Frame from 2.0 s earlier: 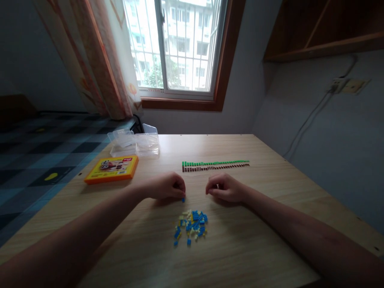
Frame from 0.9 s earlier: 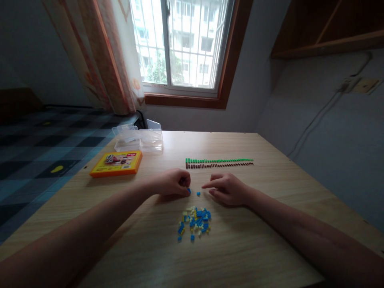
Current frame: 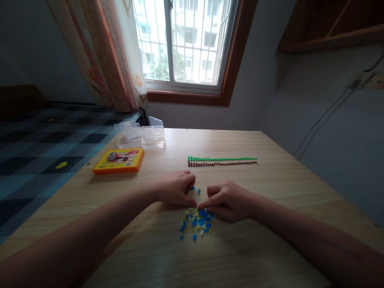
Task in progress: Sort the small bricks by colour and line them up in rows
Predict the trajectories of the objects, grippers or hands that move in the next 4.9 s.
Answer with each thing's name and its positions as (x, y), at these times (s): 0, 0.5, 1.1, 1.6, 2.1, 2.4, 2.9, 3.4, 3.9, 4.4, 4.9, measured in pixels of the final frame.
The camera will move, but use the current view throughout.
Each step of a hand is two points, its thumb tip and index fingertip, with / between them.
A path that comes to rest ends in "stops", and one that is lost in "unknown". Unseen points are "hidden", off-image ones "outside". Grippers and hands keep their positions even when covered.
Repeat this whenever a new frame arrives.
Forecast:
left hand: (195, 207)/(188, 192) (199, 210)/(189, 194) (197, 201)/(185, 189) (196, 200)/(185, 188) (196, 195)/(184, 187) stops
right hand: (210, 211)/(200, 210) (212, 213)/(201, 213) (212, 211)/(201, 211) (211, 211)/(202, 211) (219, 201)/(211, 207) (216, 201)/(210, 204) (217, 204)/(205, 205) (217, 202)/(208, 207) (214, 200)/(203, 203) (214, 197)/(207, 202) (215, 200)/(203, 202)

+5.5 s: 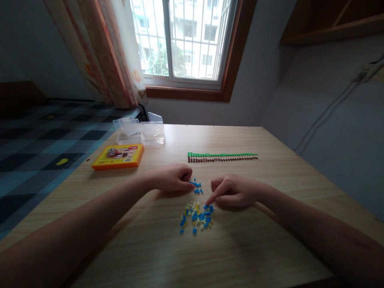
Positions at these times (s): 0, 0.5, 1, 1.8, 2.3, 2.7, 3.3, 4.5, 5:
bunch of small blue bricks: (206, 213) (207, 213) (205, 216) (205, 216) (206, 217) (205, 216) (205, 217) (204, 218) (201, 189)
right hand: (218, 202)/(206, 205) (220, 202)/(210, 207) (216, 193)/(204, 194) (217, 198)/(204, 199) (222, 208)/(209, 213) (221, 209)/(209, 213) (220, 213)/(209, 218) (223, 217)/(210, 226) (219, 214)/(204, 218)

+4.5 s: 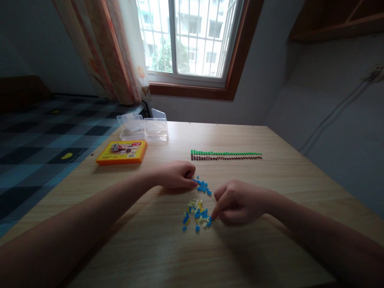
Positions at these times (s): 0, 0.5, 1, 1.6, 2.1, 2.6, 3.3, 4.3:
bunch of small blue bricks: (206, 216) (204, 187) stops
right hand: (226, 215)/(212, 224) (222, 212)/(207, 216) (217, 202)/(206, 204) (217, 202)/(206, 204) (218, 216)/(207, 219) (215, 216)/(201, 217) (222, 206)/(211, 210) (226, 223)/(214, 231)

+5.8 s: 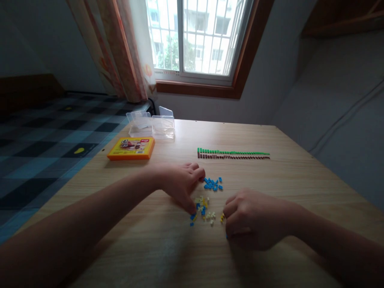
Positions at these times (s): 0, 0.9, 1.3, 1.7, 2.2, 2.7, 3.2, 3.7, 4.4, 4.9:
small blue brick: (192, 224) (192, 224) (192, 224) (192, 224) (193, 225) hidden hidden hidden hidden (196, 185)
left hand: (193, 215)/(202, 183) (189, 191)/(197, 175) (197, 188)/(185, 182) (190, 220)/(177, 207) (193, 226)/(179, 214) (194, 226)/(180, 211) (195, 226)/(181, 212) (183, 220)/(179, 208) (201, 185)/(185, 181) (200, 204)/(183, 192)
right hand: (238, 239)/(238, 244) (229, 190)/(223, 193) (223, 196)/(213, 197) (216, 219)/(206, 215) (220, 216)/(205, 215) (219, 219)/(205, 218) (220, 217)/(206, 215) (221, 216)/(208, 216) (221, 223)/(209, 217) (220, 216)/(209, 207)

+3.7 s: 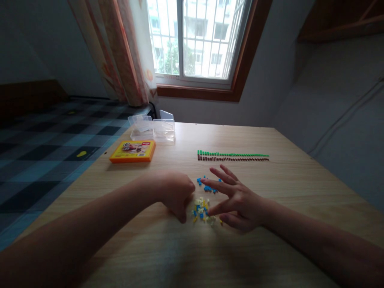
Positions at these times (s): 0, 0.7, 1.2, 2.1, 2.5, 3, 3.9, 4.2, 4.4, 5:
left hand: (184, 222)/(180, 209) (202, 186)/(185, 183) (201, 205)/(184, 193) (199, 206)/(182, 199) (192, 203)/(181, 192) (197, 188)/(184, 185) (191, 211)/(182, 199) (192, 210)/(181, 200) (196, 210)/(183, 201) (192, 196)/(182, 191)
right hand: (222, 217)/(208, 217) (221, 224)/(210, 218) (220, 217)/(209, 209) (218, 224)/(207, 213) (220, 219)/(213, 211) (221, 194)/(213, 191) (216, 233)/(205, 218) (216, 236)/(202, 218) (217, 235)/(204, 218) (221, 217)/(211, 207)

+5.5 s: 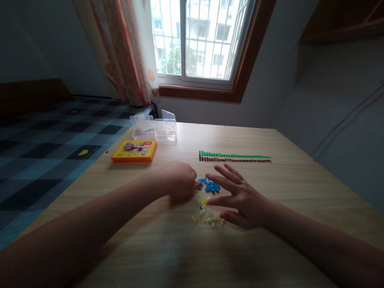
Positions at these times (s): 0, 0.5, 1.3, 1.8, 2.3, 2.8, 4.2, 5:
left hand: (202, 185)/(188, 185) (203, 206)/(185, 200) (198, 186)/(185, 183) (197, 191)/(184, 186) (196, 188)/(184, 183) (197, 181)/(182, 178) (198, 170)/(186, 176) (197, 171)/(187, 177)
right hand: (220, 217)/(209, 205) (229, 204)/(229, 207) (230, 190)/(230, 197) (222, 188)/(232, 193) (220, 188)/(226, 191) (221, 207)/(211, 203) (196, 195)/(201, 211) (212, 196)/(203, 210)

